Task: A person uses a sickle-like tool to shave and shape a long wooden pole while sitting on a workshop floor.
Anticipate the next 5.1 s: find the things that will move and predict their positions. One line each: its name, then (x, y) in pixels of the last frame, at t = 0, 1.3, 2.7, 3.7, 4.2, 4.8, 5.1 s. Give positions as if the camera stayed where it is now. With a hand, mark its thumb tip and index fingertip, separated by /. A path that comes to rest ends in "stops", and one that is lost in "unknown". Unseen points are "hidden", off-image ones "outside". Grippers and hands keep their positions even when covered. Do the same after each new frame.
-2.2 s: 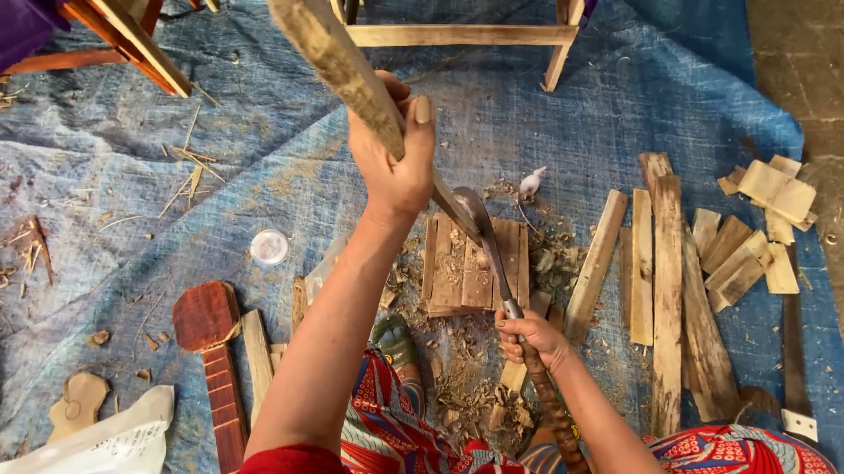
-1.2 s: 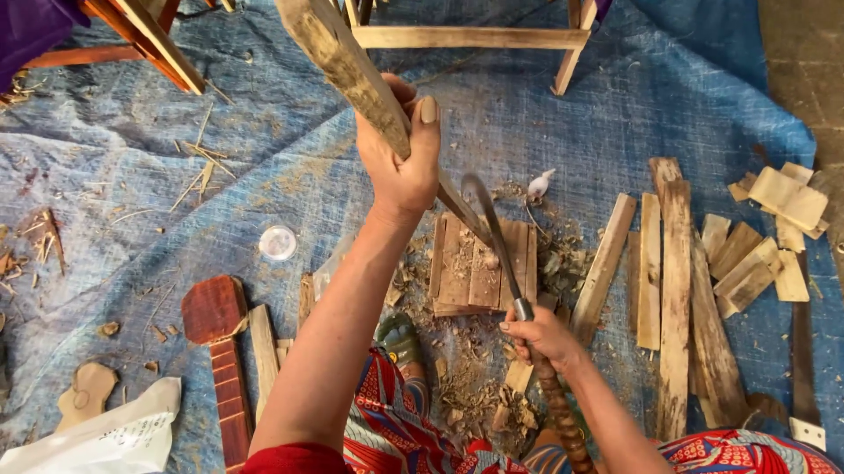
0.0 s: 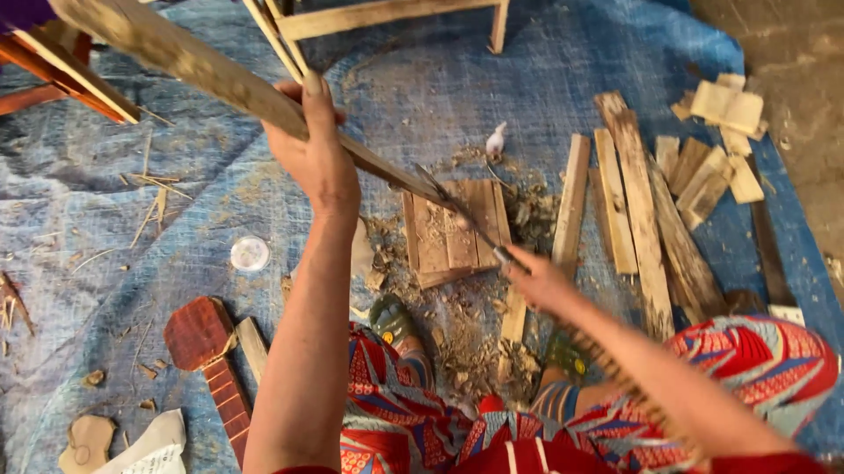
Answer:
long wooden pole: (280, 111) (360, 106) (396, 96) (429, 94) (428, 94) (428, 92) (420, 95)
long-handled sickle knife: (504, 255) (550, 240) (526, 274) (538, 258) (535, 260) (532, 263) (522, 271)
left hand: (312, 87)/(309, 90) (425, 89)/(396, 107) (413, 75)/(416, 80) (453, 67)/(436, 75) (449, 70)/(439, 76) (448, 69)/(442, 73) (440, 70)/(436, 72)
right hand: (505, 269)/(502, 239) (561, 244)/(562, 249) (538, 283)/(525, 273) (545, 275)/(541, 248) (544, 275)/(541, 256) (539, 282)/(538, 257) (532, 288)/(531, 266)

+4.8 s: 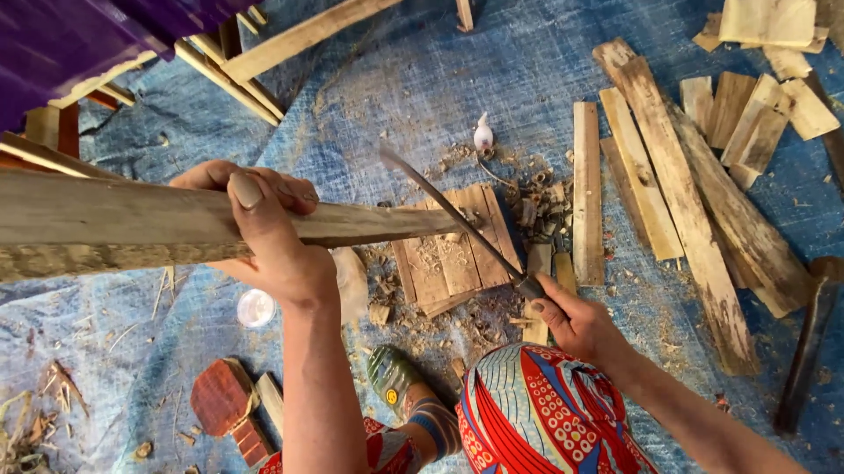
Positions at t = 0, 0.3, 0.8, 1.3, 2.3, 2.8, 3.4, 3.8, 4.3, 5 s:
left hand: (235, 175)/(235, 178) (236, 171)/(233, 174) (238, 184)/(235, 187) (226, 180)/(229, 184) (219, 186)/(210, 183) (216, 184)/(223, 187) (216, 177)/(238, 191) (213, 176)/(222, 182) (218, 185)/(216, 183) (223, 182)/(216, 181)

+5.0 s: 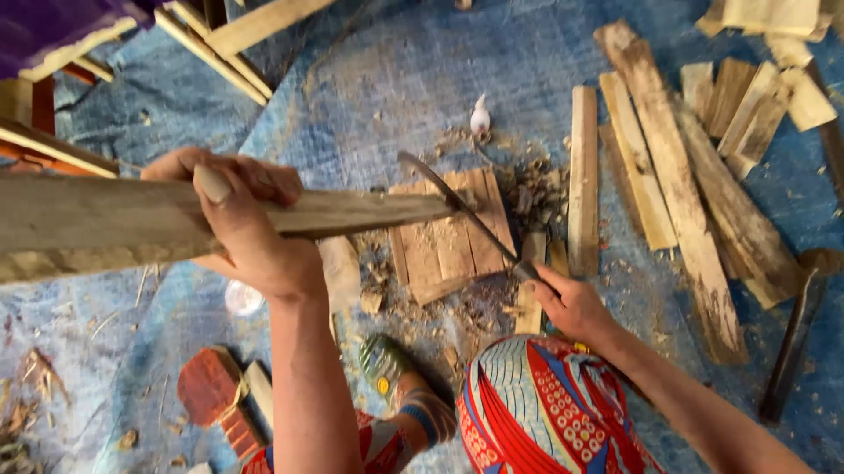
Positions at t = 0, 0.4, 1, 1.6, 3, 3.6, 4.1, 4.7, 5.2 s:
left hand: (204, 165)/(197, 164) (218, 155)/(212, 165) (207, 163)/(206, 164) (205, 171)/(210, 169) (189, 163)/(190, 160) (195, 157)/(182, 155) (189, 161)/(195, 163) (196, 156)/(193, 159) (198, 152)/(193, 156)

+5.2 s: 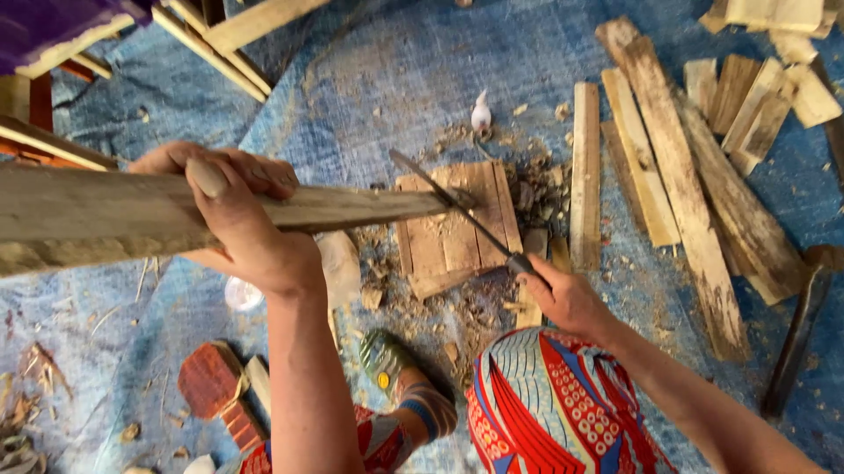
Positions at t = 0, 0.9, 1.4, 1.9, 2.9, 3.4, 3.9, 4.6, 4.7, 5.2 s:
left hand: (198, 156)/(193, 159) (173, 160)/(178, 162) (188, 158)/(184, 158) (193, 162)/(195, 162) (193, 162)/(192, 160) (178, 155)/(180, 158) (178, 154)/(181, 159) (177, 163)/(183, 161) (181, 167)/(190, 166) (175, 163)/(171, 152)

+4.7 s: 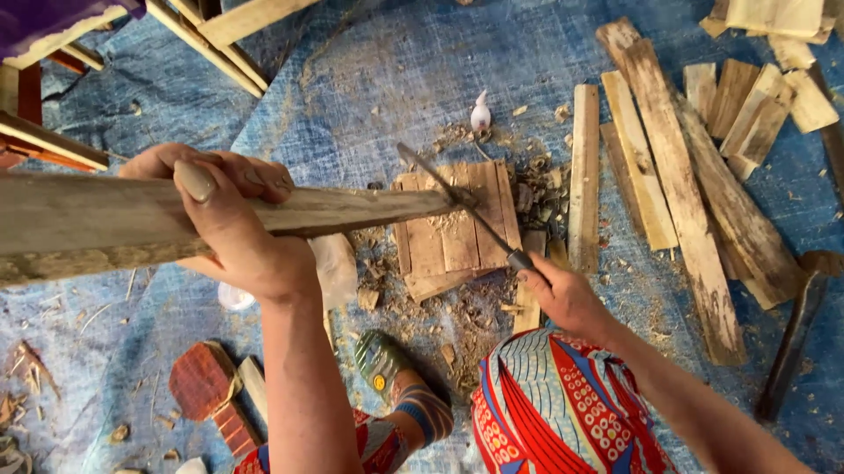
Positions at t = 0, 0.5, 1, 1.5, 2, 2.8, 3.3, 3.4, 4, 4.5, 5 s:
long wooden pole: (169, 219) (166, 217) (191, 165) (184, 167) (188, 175) (184, 157) (182, 158) (183, 164) (195, 154) (193, 161) (192, 168)
left hand: (184, 171)/(191, 169) (177, 167)/(172, 155) (314, 130)/(303, 129) (305, 123)/(289, 131) (287, 130)/(274, 138) (291, 117)/(278, 126) (284, 121)/(273, 131) (285, 120)/(273, 137) (296, 123)/(289, 124) (298, 123)/(282, 128) (302, 133)/(282, 135)

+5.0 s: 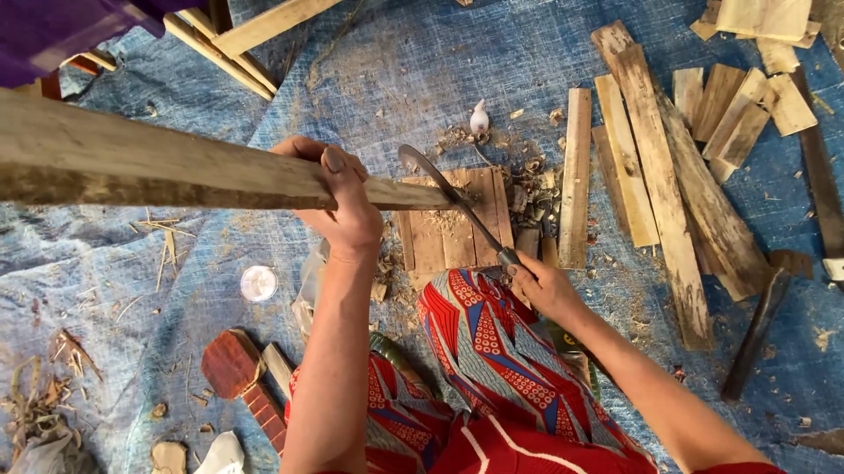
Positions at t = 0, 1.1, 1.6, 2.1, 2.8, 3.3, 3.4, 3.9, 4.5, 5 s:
left hand: (328, 146)/(312, 148) (323, 148)/(309, 145) (329, 140)/(309, 137) (316, 139)/(312, 142) (326, 144)/(320, 145) (337, 137)/(319, 133) (324, 137)/(311, 133) (314, 136)/(315, 138) (326, 137)/(316, 133) (325, 130)/(308, 129)

